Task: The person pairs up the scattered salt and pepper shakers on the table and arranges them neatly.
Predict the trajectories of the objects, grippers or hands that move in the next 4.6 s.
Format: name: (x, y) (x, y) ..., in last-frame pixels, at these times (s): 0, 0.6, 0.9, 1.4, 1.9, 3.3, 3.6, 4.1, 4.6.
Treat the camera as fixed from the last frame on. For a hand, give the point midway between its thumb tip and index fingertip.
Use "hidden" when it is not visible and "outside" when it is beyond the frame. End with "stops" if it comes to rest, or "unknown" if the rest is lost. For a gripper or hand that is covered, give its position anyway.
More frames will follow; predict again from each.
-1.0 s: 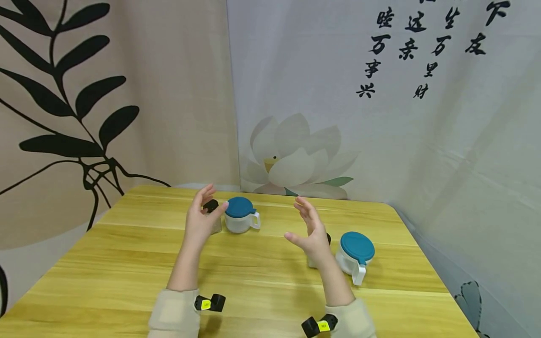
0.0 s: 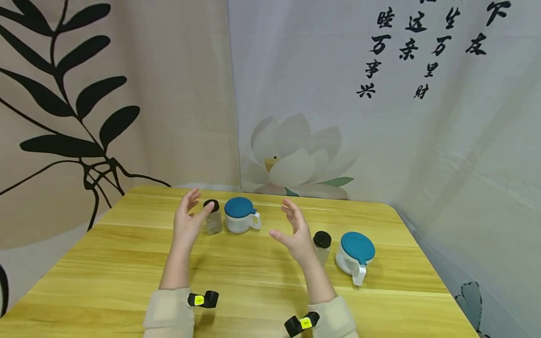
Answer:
right hand: (273, 214) (265, 214) (264, 216) (260, 216) (258, 214) (245, 211) stops

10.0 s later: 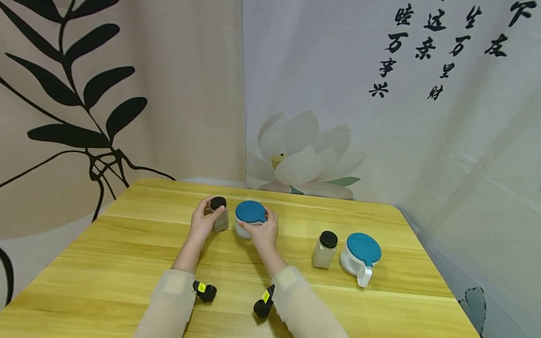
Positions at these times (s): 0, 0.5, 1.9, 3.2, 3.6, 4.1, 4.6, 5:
glass shaker with black cap: (220, 215) (221, 216) (228, 217) (230, 226) (231, 228) (233, 230) (234, 233) (236, 235)
white seasoning pot with blue lid: (250, 220) (255, 221) (263, 225) (266, 235) (267, 238) (270, 242) stops
left hand: (215, 201) (217, 203) (224, 204) (226, 214) (228, 217) (230, 219) (232, 222) (232, 223)
right hand: (246, 214) (250, 215) (258, 219) (261, 228) (262, 232) (265, 237) stops

